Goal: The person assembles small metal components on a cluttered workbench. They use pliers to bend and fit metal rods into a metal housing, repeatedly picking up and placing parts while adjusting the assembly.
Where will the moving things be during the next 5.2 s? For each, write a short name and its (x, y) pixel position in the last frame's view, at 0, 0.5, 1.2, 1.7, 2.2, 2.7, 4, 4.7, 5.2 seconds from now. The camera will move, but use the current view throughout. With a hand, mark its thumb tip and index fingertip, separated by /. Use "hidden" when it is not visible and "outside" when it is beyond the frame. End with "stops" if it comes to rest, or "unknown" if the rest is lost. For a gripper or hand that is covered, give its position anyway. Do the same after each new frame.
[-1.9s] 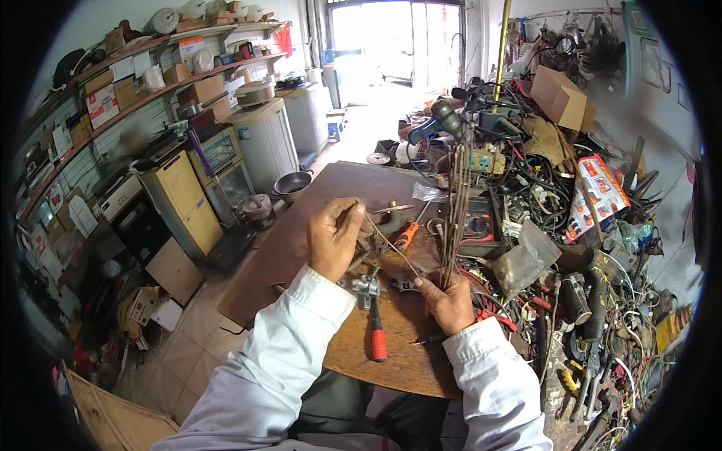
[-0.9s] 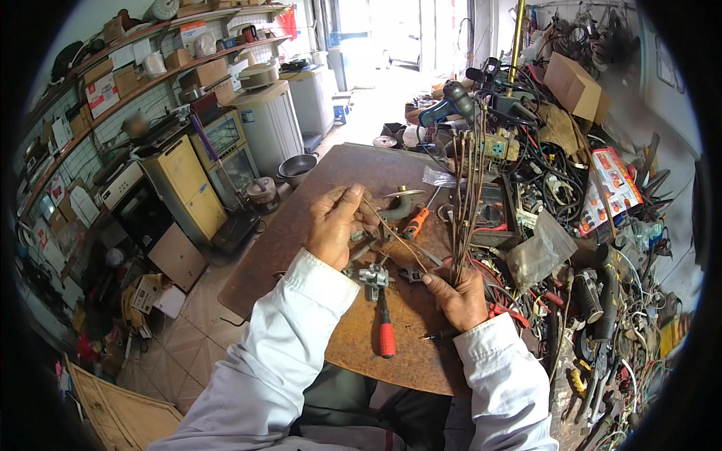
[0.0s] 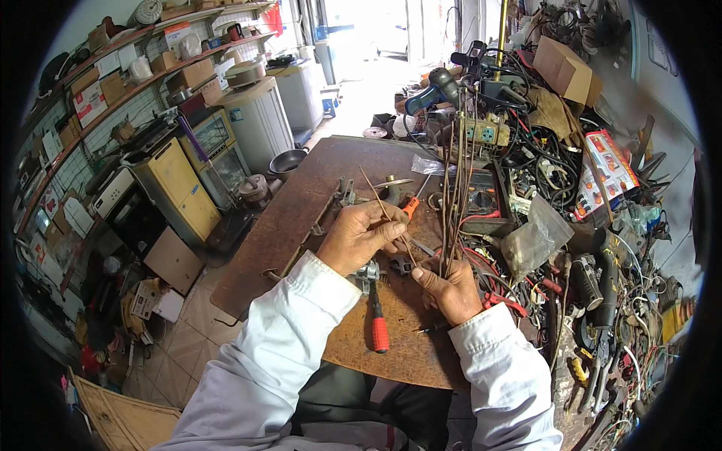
bundle of thin copper rods: (456, 197) (465, 197) (451, 197) (469, 203) (487, 203) (487, 194) (518, 210) (429, 204) (474, 219)
single thin copper rod: (388, 218) (395, 221) (399, 212) (391, 210) (393, 215) (389, 208) (411, 240) hidden hidden
left hand: (402, 226)/(406, 222) (408, 231)/(408, 227) (415, 246)/(411, 242) (408, 230)/(404, 226) (410, 233)/(405, 224) (401, 224)/(393, 215) (461, 285)/(441, 232) (444, 268)/(440, 248) (454, 275)/(449, 250)
right hand: (414, 269)/(415, 276) (413, 273)/(418, 276) (409, 277)/(409, 259) (412, 273)/(413, 270) (413, 268)/(416, 266) (426, 257)/(427, 267) (449, 254)/(439, 254) (406, 283)/(403, 275) (420, 278)/(413, 269)

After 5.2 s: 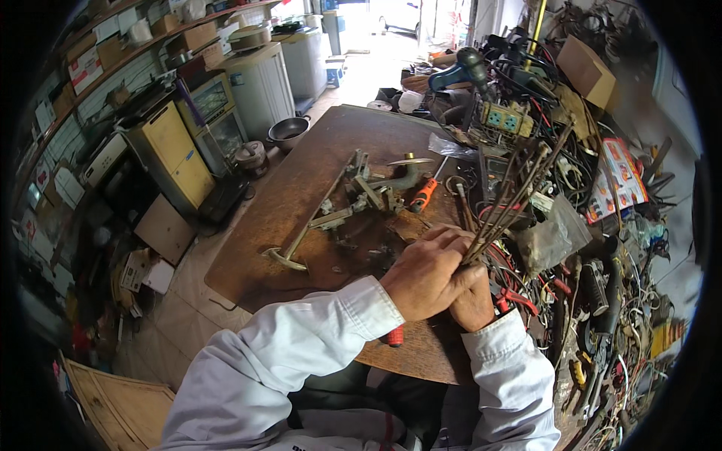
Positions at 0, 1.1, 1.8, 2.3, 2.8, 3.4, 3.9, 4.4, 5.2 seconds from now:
bundle of thin copper rods: (503, 212) (545, 197) (537, 202) (508, 202) (519, 208) stops
long metal pipe with curved end: (316, 212) (312, 225) (329, 227) (328, 233) stops
metal valve housing with bracket: (369, 194) (369, 194) (369, 194) (365, 193) (364, 197) (351, 189) (351, 185) (358, 179) (355, 188)
left hand: (480, 269)/(475, 242) (283, 266)/(288, 244) (323, 283)/(320, 254) (361, 202)/(344, 172) (343, 184)/(342, 177) (338, 175)/(341, 182) (337, 173)/(342, 177) (344, 170)/(348, 173) (349, 173)/(357, 174)
right hand: (440, 268)/(433, 258) (497, 221)/(489, 244) (495, 223)/(486, 258) (456, 245)/(452, 269) (474, 235)/(463, 265) stops

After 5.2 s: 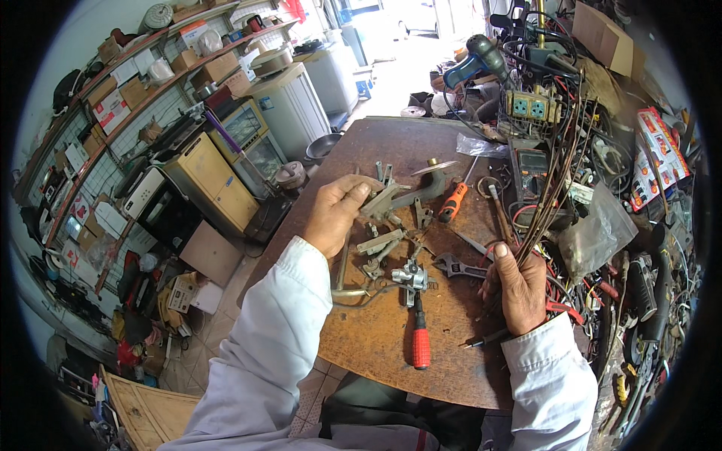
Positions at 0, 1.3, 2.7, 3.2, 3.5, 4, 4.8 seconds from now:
bundle of thin copper rods: (548, 205) (545, 208) (545, 205) (543, 204) (555, 209) (551, 220) (532, 207)
metal valve housing with bracket: (376, 203) (354, 200) (363, 220) stops
left hand: (369, 188)/(378, 188) (342, 180)/(343, 182) (356, 190)/(353, 188) (361, 189)/(356, 185) (360, 187)/(356, 183) (364, 188)/(358, 183) (350, 313)/(345, 299)
right hand: (501, 243)/(493, 276) (498, 245)/(492, 279) (499, 243)/(493, 276) (496, 246)/(491, 278) (500, 247)/(490, 277) (491, 253)/(482, 272) (482, 251)/(481, 273)

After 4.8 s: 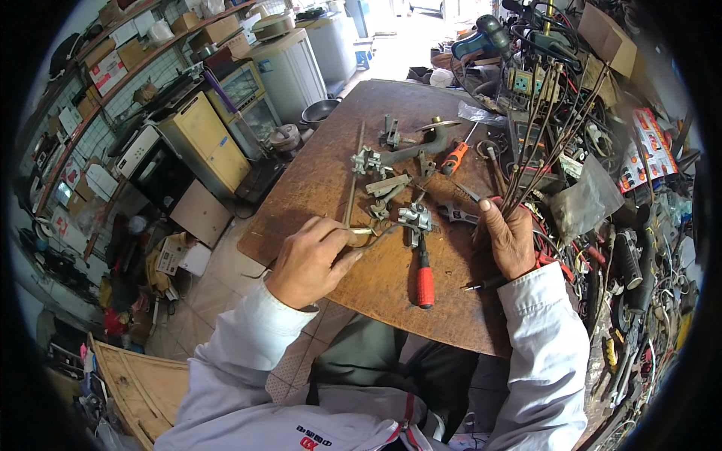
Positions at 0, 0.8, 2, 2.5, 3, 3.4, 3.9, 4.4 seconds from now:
bundle of thin copper rods: (530, 166) (534, 167) (482, 176) (470, 184) (467, 181) (477, 159) stops
long metal pipe with curved end: (353, 184) (333, 139) stops
metal valve housing with bracket: (387, 186) (386, 188) (409, 147) (416, 160) (415, 157) (382, 145) (375, 148) (399, 156)
red-handled needle-nose pliers: (478, 200) (478, 200) (478, 200) (478, 200) (478, 200) (478, 200) (478, 200) (542, 264)
left hand: (355, 255)/(352, 240) (377, 217)/(371, 194) (398, 160)/(410, 136) (421, 177)/(431, 141) (418, 171)/(426, 137) (359, 122)/(378, 112) (363, 125)/(388, 120) (375, 117)/(420, 136)
right hand: (484, 201)/(481, 225) (486, 198)/(484, 225) (482, 223)/(491, 199) (476, 232)/(485, 209) (475, 233)/(487, 209) (553, 181)/(552, 184) (591, 175)/(583, 185) (540, 285)/(558, 266)

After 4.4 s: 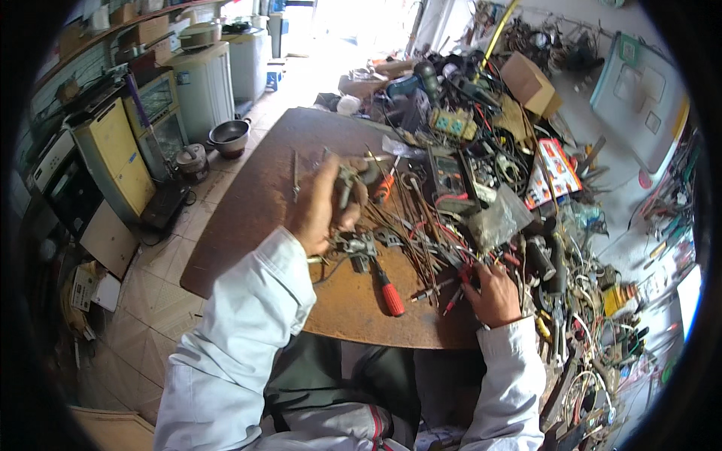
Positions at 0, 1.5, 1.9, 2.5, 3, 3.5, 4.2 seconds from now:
metal valve housing with bracket: (344, 189) (349, 174) (353, 178) (342, 194) (345, 205) stops
red-handled needle-nose pliers: (465, 271) (375, 223) (375, 225) (381, 227) (380, 233) stops
left hand: (329, 154)/(363, 172) (346, 180)/(356, 159) (355, 186)/(360, 161) (323, 163)/(354, 172) (323, 171)/(369, 174) (328, 177)/(369, 193) (331, 176)/(372, 197)
right hand: (465, 287)/(477, 270) (380, 234)/(387, 208) (378, 236)/(386, 211) (382, 238)/(399, 210) (381, 242)/(398, 212) (384, 243)/(394, 222) (388, 242)/(395, 224)

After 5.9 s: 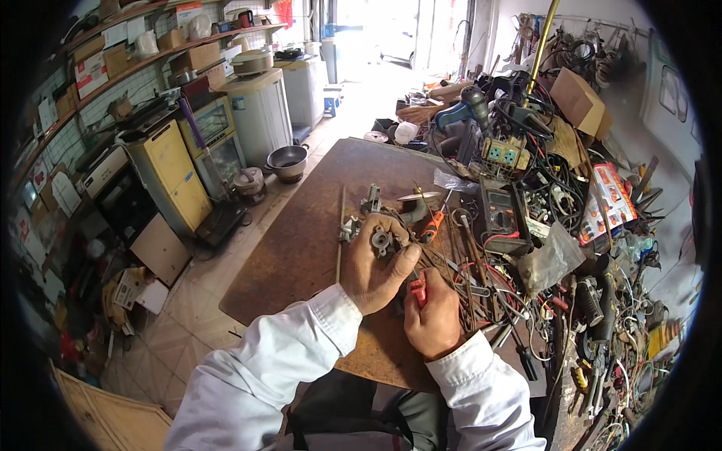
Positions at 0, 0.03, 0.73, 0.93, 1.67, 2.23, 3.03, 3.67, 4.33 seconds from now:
metal valve housing with bracket: (382, 240) (383, 241) (386, 257) (387, 250) (380, 237) (392, 250) (371, 228) hidden hidden
silver valve with black wire: (400, 290) (400, 290) (400, 290) (400, 290) (400, 290) (400, 290) (400, 290) (399, 291) (406, 265)
red-handled needle-nose pliers: (417, 286) (416, 286) (417, 294) (417, 291) (436, 272) (483, 253) (494, 248) (489, 250) (481, 248)
left hand: (403, 243)/(399, 240) (415, 249)/(398, 239) (409, 266)/(395, 235) (413, 257)/(398, 231) (406, 241)/(402, 233) (403, 261)/(408, 241) (379, 238)/(372, 208) (396, 307)/(399, 282) (395, 260)/(399, 242)
right hand: (413, 293)/(420, 284) (409, 295)/(417, 287) (403, 310)/(405, 314) (406, 302)/(408, 309) (432, 283)/(440, 279) (469, 259)/(473, 263) (479, 250)/(472, 257) (476, 251)/(473, 261) (468, 256)/(468, 257)

